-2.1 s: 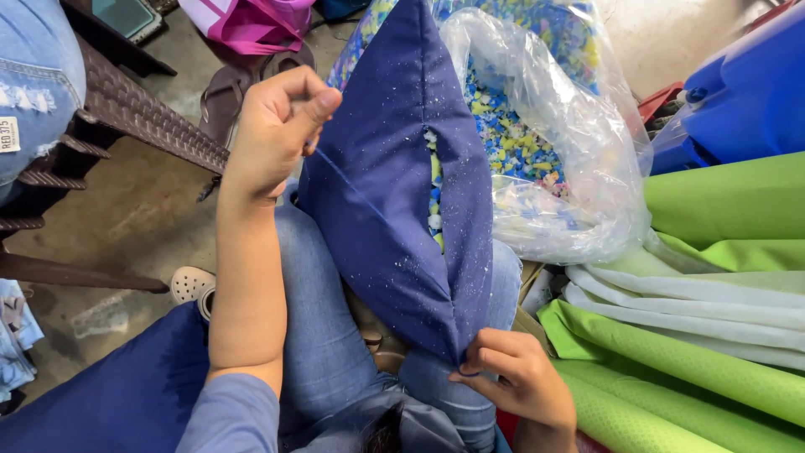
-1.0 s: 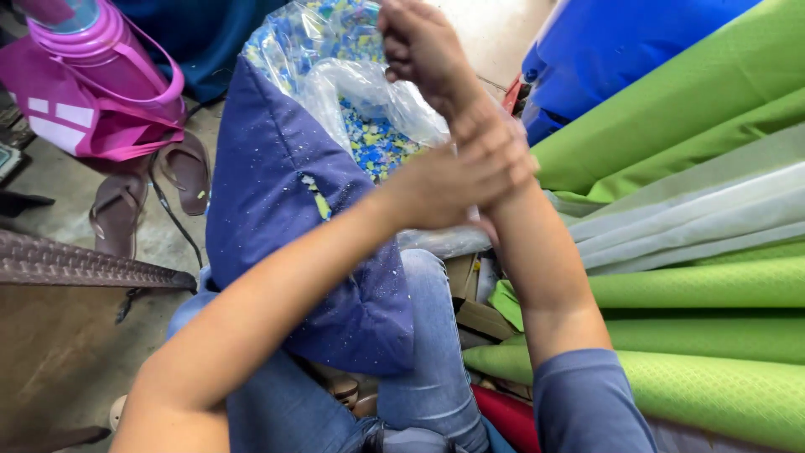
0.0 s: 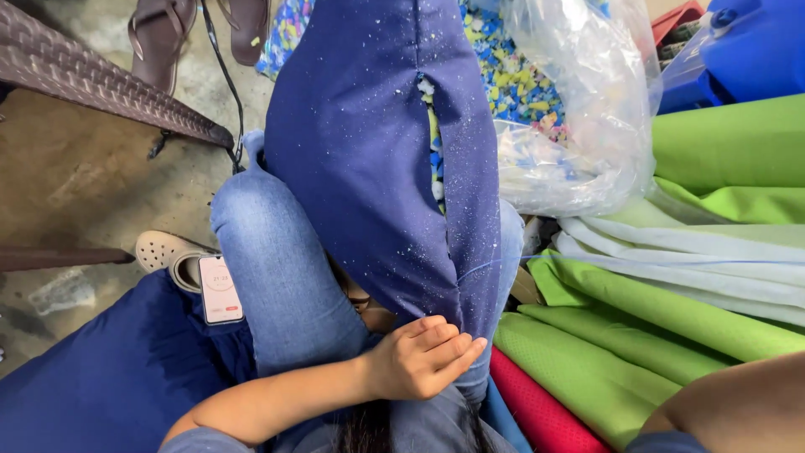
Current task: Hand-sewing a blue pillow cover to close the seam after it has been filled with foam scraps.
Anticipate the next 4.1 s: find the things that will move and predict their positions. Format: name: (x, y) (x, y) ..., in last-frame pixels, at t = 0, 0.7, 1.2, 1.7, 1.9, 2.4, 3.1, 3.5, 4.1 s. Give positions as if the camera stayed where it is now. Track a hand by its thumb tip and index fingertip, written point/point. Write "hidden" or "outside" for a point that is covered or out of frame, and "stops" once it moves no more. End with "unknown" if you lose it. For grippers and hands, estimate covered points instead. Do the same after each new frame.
navy blue foam-filled pillow: (384, 151) (397, 156) (412, 142) (411, 132) (408, 134) (410, 137) (401, 138) stops
sewing needle with blue thread: (566, 258) (481, 293) (465, 290) (467, 287) (468, 287) (462, 288) (460, 280) stops
left hand: (471, 348)/(481, 343) (452, 356)/(462, 344) (471, 215)/(458, 189) (458, 248)/(461, 212) (431, 209)/(456, 197) (475, 253)/(487, 250) (470, 244)/(472, 246) (461, 241)/(473, 245) (458, 240)/(472, 244)
right hand: (695, 325)/(686, 291) (477, 309)/(475, 325) (465, 307)/(465, 328) (465, 304)/(462, 324) (466, 301)/(466, 326) (457, 307)/(452, 319) (452, 299)/(448, 311) stops

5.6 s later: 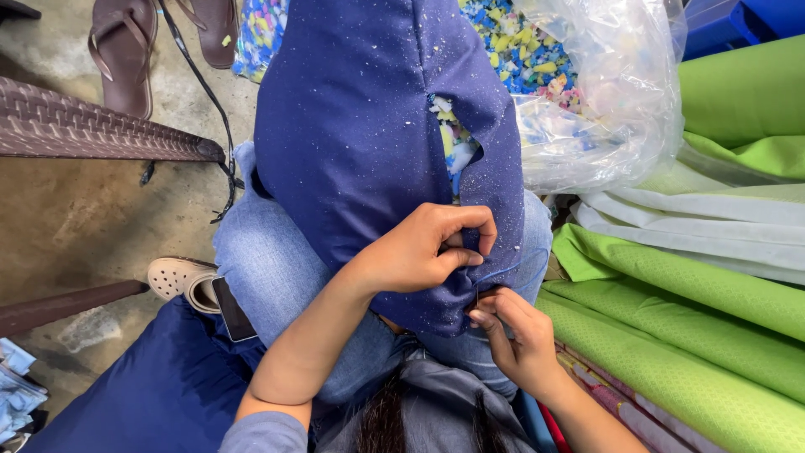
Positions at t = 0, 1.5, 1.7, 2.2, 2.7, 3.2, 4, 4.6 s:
navy blue foam-filled pillow: (387, 157) (452, 131) (438, 160) (434, 164) (441, 171) (457, 168) (402, 153) (389, 151)
sewing needle with blue thread: (477, 289) (496, 261) (466, 178) (393, 73) outside (592, 312) (511, 373) (489, 299)
left hand: (475, 259)/(482, 255) (494, 240)/(493, 241) (454, 143)/(443, 144) unknown
right hand: (479, 310)/(477, 317) (508, 349)/(506, 347) (502, 366)/(501, 366) (513, 375)/(523, 376) (527, 395)/(533, 371) (573, 311)/(571, 307) (531, 371)/(523, 374) (491, 315)/(495, 333)

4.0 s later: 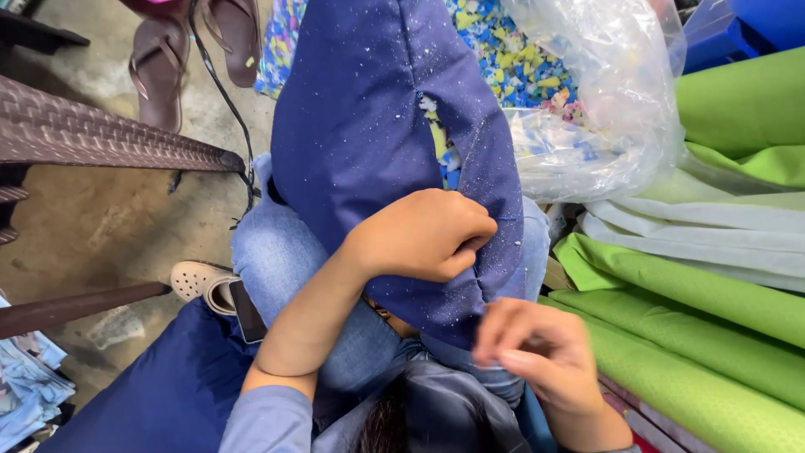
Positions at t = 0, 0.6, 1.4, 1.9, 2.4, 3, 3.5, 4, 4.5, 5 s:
sewing needle with blue thread: (491, 359) (480, 297) (475, 285) (475, 284) (472, 282) (474, 280) (477, 280) (477, 274) (477, 269) (465, 249)
left hand: (468, 248)/(458, 248) (468, 271)/(454, 252) (469, 260)/(460, 248) (468, 261)/(459, 248) (466, 258)/(458, 249) (464, 248)/(459, 256) (463, 241)/(453, 250) (459, 246)/(457, 253) (465, 258)/(467, 260) (463, 245)/(456, 250)
right hand: (509, 356)/(503, 361) (481, 312)/(486, 330) (476, 303)/(478, 320) (475, 302)/(479, 318) (476, 300)/(479, 316) (474, 303)/(469, 294) (475, 299)/(472, 289) (478, 289)/(474, 284) (475, 277)/(478, 269) (479, 316)/(505, 317)

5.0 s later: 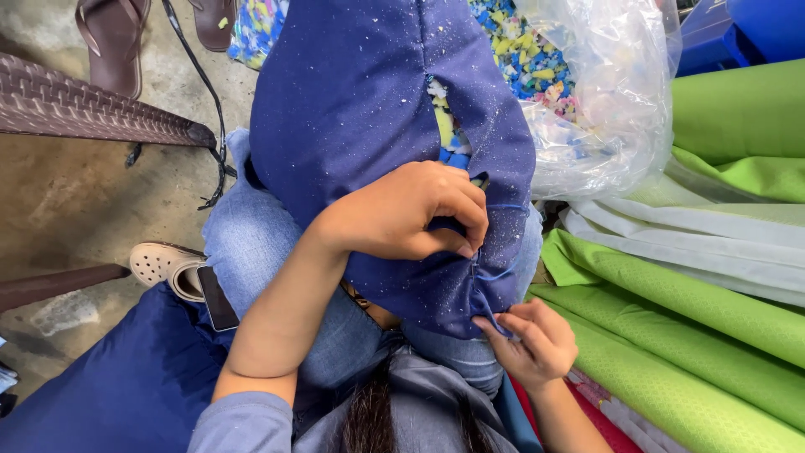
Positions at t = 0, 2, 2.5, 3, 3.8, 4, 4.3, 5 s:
navy blue foam-filled pillow: (392, 145) (392, 160) (399, 143) (399, 143) (399, 143) (399, 143) (412, 141) (395, 147)
sewing needle with blue thread: (475, 257) hidden outside hidden hidden hidden (508, 302) (496, 277)
right hand: (476, 320)/(502, 322) (510, 351)/(522, 363) (588, 314)/(588, 315) (537, 246)/(565, 253) unknown

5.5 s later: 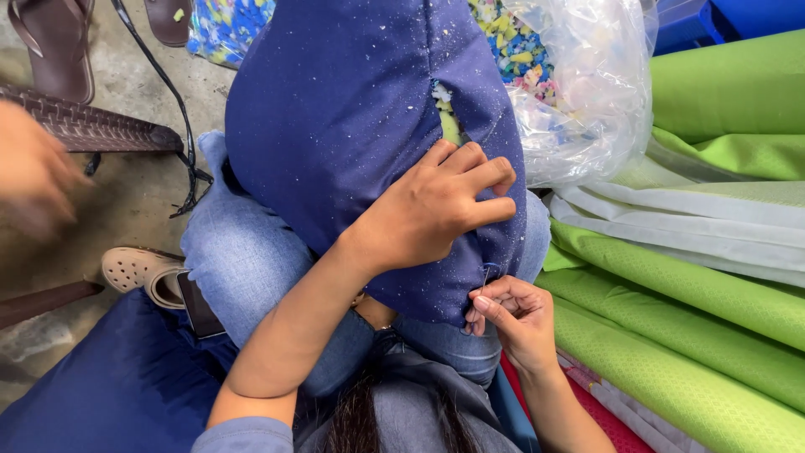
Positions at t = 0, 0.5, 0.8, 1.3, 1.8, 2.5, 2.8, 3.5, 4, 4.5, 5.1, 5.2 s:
navy blue foam-filled pillow: (375, 151) (380, 139) (382, 134) (381, 138) (380, 135) (387, 134) (403, 128) (400, 120) (400, 125) stops
sewing needle with blue thread: (484, 279) (483, 278) (480, 278) (479, 276) (478, 268) (489, 272) (495, 283) (483, 272) (480, 269) (478, 266) stops
left hand: (467, 191)/(491, 213) (486, 206)/(468, 231) (484, 207)/(474, 232) (490, 207)/(471, 231) (491, 210)/(476, 232) (480, 220)/(478, 229) (501, 229)/(506, 228) (492, 244)/(504, 248) (485, 241)/(501, 244) (488, 243)/(499, 241) stops
right hand: (476, 301)/(474, 299) (474, 297)/(473, 298) (473, 298)/(470, 296) (473, 295)/(469, 293) (479, 290)/(469, 278) (487, 288)/(482, 286) (499, 307)/(494, 305) (479, 292)/(473, 289) (477, 291)/(471, 287) (478, 287)/(470, 282) (484, 282)/(477, 269) (484, 281)/(476, 271)

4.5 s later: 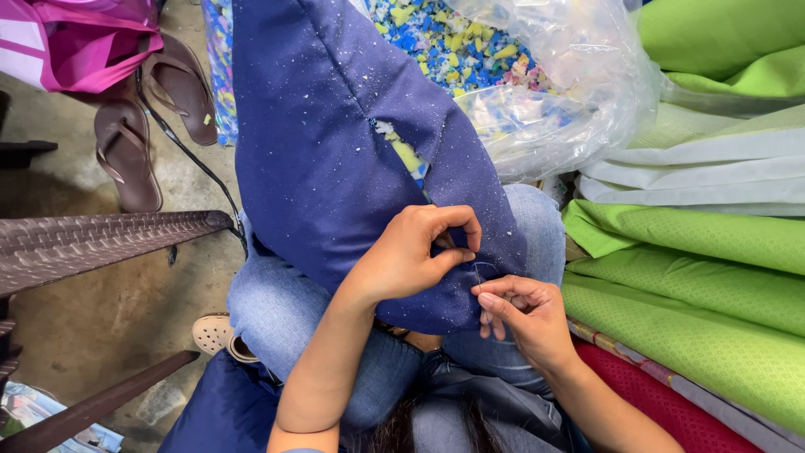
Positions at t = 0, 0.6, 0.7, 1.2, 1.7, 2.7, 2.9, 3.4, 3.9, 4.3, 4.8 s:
navy blue foam-filled pillow: (367, 166) (366, 167) (366, 167) (365, 166) (365, 164) (365, 177) (362, 176) (367, 184) (364, 188) (363, 190) (360, 198)
sewing needle with blue thread: (478, 277) (479, 271) (479, 271) (479, 270) (480, 266) (132, 152) (145, 157) (310, 171) (301, 173) (287, 168) (451, 386)
left hand: (465, 255)/(470, 252) (468, 253)/(469, 250) (469, 253)/(468, 250) (468, 256)/(473, 250) (470, 262)/(478, 256) (84, 181)/(73, 177) (84, 186)/(37, 187) (457, 252)/(453, 257) (424, 201)/(410, 217) (414, 195)/(402, 205) (430, 406)/(438, 415)
right hand: (481, 298)/(475, 293) (489, 291)/(479, 280) (488, 289)/(479, 281) (485, 283)/(481, 278) (488, 268)/(491, 273) (553, 330)/(585, 302) (524, 321)/(536, 310) (541, 369)/(557, 369) (541, 372)/(553, 370) (541, 370)/(551, 370) (496, 430)/(489, 357)

